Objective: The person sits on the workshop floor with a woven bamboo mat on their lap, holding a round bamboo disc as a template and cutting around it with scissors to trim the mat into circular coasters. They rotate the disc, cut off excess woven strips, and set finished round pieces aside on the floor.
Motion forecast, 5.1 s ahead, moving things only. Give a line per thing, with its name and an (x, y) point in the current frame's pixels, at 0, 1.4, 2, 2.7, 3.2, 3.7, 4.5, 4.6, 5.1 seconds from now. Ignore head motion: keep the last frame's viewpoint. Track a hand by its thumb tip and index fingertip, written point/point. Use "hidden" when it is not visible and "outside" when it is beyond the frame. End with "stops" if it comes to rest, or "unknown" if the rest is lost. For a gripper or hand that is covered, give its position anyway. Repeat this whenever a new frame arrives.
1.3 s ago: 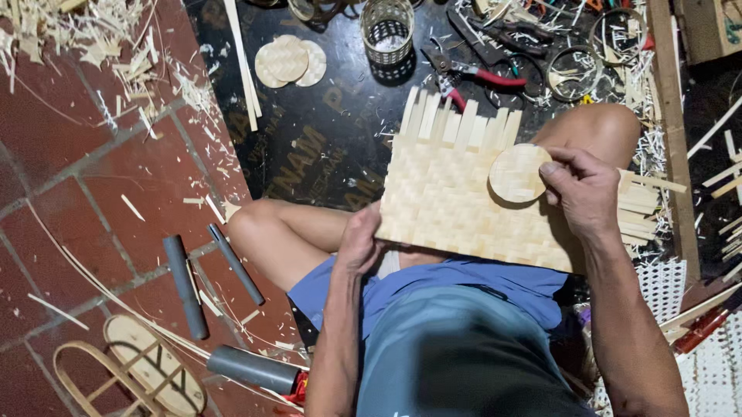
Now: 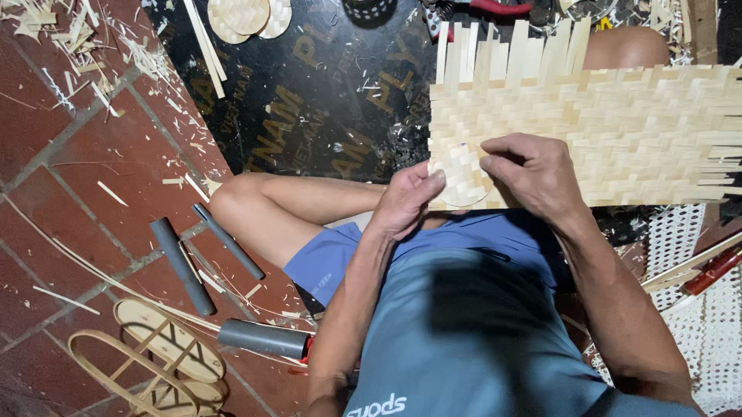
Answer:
woven bamboo mat: (580, 133) (456, 41) (425, 43) (211, 59) (212, 66) (202, 38) (291, 28) (291, 30) (307, 31)
round woven template disc: (461, 176) (424, 152) (398, 157) (281, 149) (284, 138) (292, 114) (354, 116) (354, 117) (351, 137)
large black scissors: hidden hidden hidden outside outside (501, 38) (393, 154) stops
left hand: (442, 174)/(460, 166) (348, 177)/(397, 161) (391, 164)/(389, 133) (276, 146)/(269, 128) (276, 141)/(263, 126) (281, 116)/(267, 98) (348, 117)/(326, 95) (346, 118)/(324, 96) (346, 138)/(329, 113)
right hand: (485, 160)/(485, 148) (452, 158)/(448, 149) (425, 157)/(424, 150) (519, 5)/outside (502, 19)/outside (512, 40)/(507, 36) (402, 178)/(389, 115) (407, 180)/(393, 120) (404, 180)/(386, 153)

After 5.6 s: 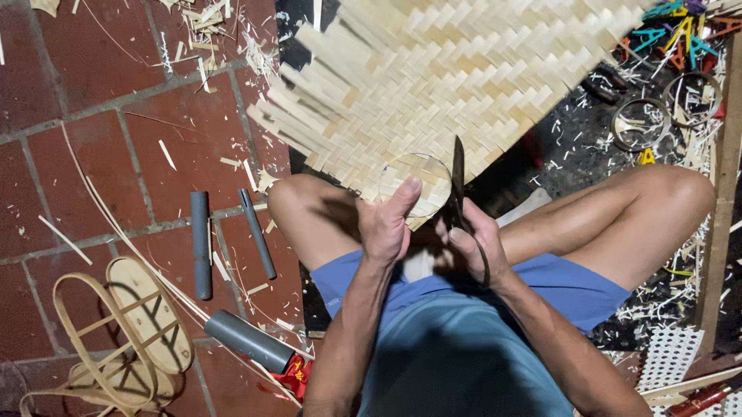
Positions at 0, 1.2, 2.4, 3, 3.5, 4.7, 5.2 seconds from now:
woven bamboo mat: (452, 81) (520, 107) (520, 117) (490, 142) (496, 155) (473, 149) (461, 147)
round woven template disc: (415, 185) (410, 196) (408, 205) (393, 209) (392, 224) (379, 221) (381, 218)
large black scissors: (457, 206) (451, 214) (451, 224) (454, 232) (446, 234) (437, 214) (431, 208)
left hand: (415, 182)/(403, 157) (413, 191)/(413, 169) (412, 205)/(417, 181) (400, 205)/(402, 188) (398, 220)/(404, 194) (391, 224)/(405, 197) (388, 223)/(400, 204)
right hand: (449, 232)/(437, 212) (454, 235)/(437, 237) (455, 246)/(436, 241) (500, 246)/(436, 248) (463, 259)/(427, 243) (455, 234)/(431, 235) (443, 224)/(419, 223)

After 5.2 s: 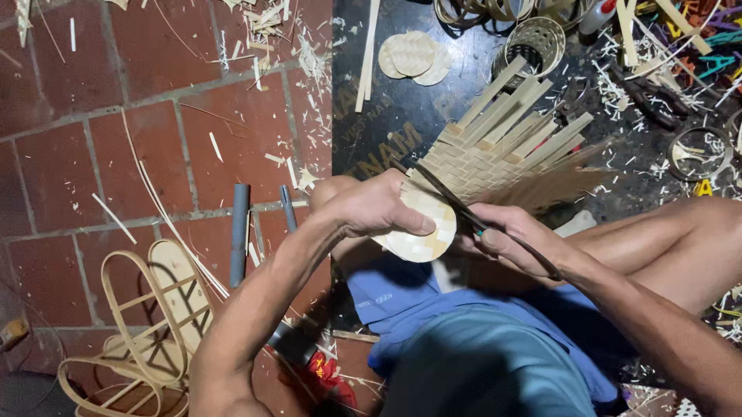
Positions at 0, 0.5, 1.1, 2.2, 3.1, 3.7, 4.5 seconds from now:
woven bamboo mat: (510, 162) (467, 141) stops
round woven template disc: (420, 226) (415, 222) (432, 200) (460, 172) (477, 176) (470, 179) (469, 205)
large black scissors: (473, 220) (463, 204) (509, 166) (494, 212) (505, 220) (507, 220) (509, 234)
round woven bamboo coaster: hidden hidden (426, 194) (460, 166) (477, 172) (469, 174) (468, 199)
left hand: (427, 232)/(440, 214) (422, 227)/(435, 208) (418, 169)/(442, 178) (460, 168)/(460, 149) (481, 170)/(479, 152) (472, 176)/(470, 159) (474, 208)/(481, 194)
right hand: (486, 238)/(458, 234) (463, 219)/(467, 228) (465, 201)/(474, 170) (471, 230)/(476, 183) (481, 231)/(488, 194) (487, 243)/(481, 223) (494, 263)/(490, 251)

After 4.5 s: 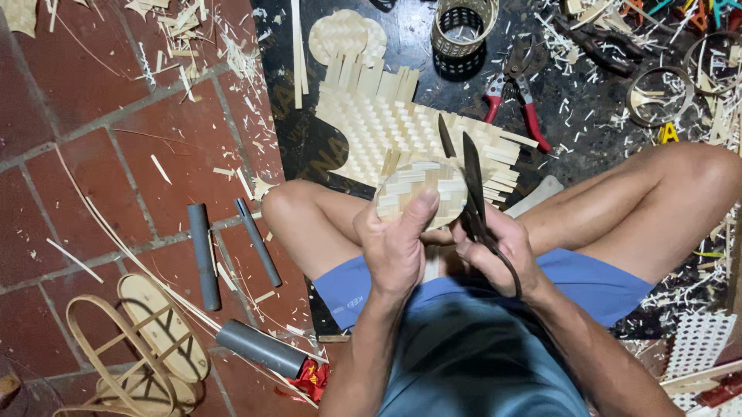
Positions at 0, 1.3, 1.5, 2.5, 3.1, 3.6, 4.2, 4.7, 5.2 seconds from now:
round woven template disc: (422, 195) (436, 236) (435, 239) (440, 245) (430, 254) (434, 262) (434, 274) (426, 264) (477, 242)
large black scissors: (474, 214) (491, 229) (491, 233) (489, 235) (485, 241) (480, 246) (479, 262) (550, 185) (616, 213)
round woven bamboo coaster: (420, 189) (433, 229) (431, 233) (434, 239) (428, 252) (432, 264) (431, 275) (423, 264) (474, 240)
left hand: (426, 198)/(433, 181) (444, 241)/(453, 229) (440, 245)/(447, 225) (443, 250)/(451, 226) (438, 261)/(451, 234) (439, 268)/(449, 251) (438, 278)/(459, 240) (429, 281)/(437, 246) (485, 230)/(474, 219)
right hand: (463, 246)/(458, 234) (491, 257)/(471, 215) (496, 260)/(473, 216) (499, 265)/(471, 207) (501, 264)/(471, 228) (505, 261)/(467, 221) (514, 261)/(472, 215) (585, 215)/(567, 166) (591, 265)/(621, 231)

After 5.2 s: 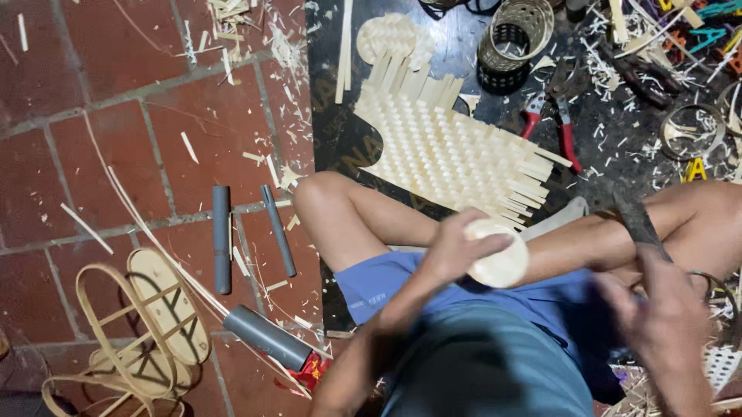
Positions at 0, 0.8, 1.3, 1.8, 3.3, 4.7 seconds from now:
woven bamboo mat: (446, 148) (446, 148) (446, 148) (443, 139) (394, 205) (431, 156)
round woven template disc: (496, 254) (513, 199) (486, 215) (477, 184) (394, 253) (459, 213)
large black scissors: (647, 237) (653, 254) stops
round woven bamboo coaster: (496, 251) (292, 136) (365, 38) (365, 38) hidden hidden
left hand: (507, 243)/(494, 231) (271, 130)/(283, 127) (365, 88)/(355, 102) (386, 104)/(375, 135) (375, 268)/(383, 257) (391, 242)/(387, 251)
right hand: (607, 288)/(641, 257) (532, 200)/(531, 194) (500, 205)/(499, 205) (487, 177)/(485, 174) (402, 240)/(399, 233) (507, 217)/(507, 212)

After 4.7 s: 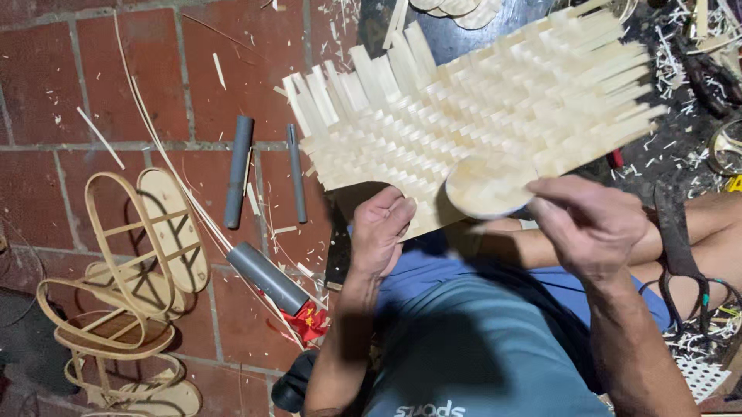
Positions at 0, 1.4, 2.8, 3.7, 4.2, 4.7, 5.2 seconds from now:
woven bamboo mat: (475, 122) (529, 93) (463, 72) (461, 81) (459, 94) (480, 103) (511, 96)
round woven template disc: (492, 185) (469, 174) (446, 162) (500, 158) (494, 172) (487, 183) (477, 190)
large black scissors: (681, 264) (681, 264) (673, 237) (568, 218) (534, 222) (549, 223) (548, 221)
left hand: (413, 204)/(407, 213) (427, 194)/(434, 181) (439, 162)/(441, 138) (489, 162)/(495, 140) (484, 173)/(495, 164) (480, 186)/(484, 169) (471, 194)/(484, 184)
right hand: (541, 197)/(542, 191) (519, 173)/(517, 145) (649, 234)/(669, 219) (534, 261)/(519, 178) (498, 257)/(497, 212) (514, 253)/(498, 207) (521, 253)/(498, 209)

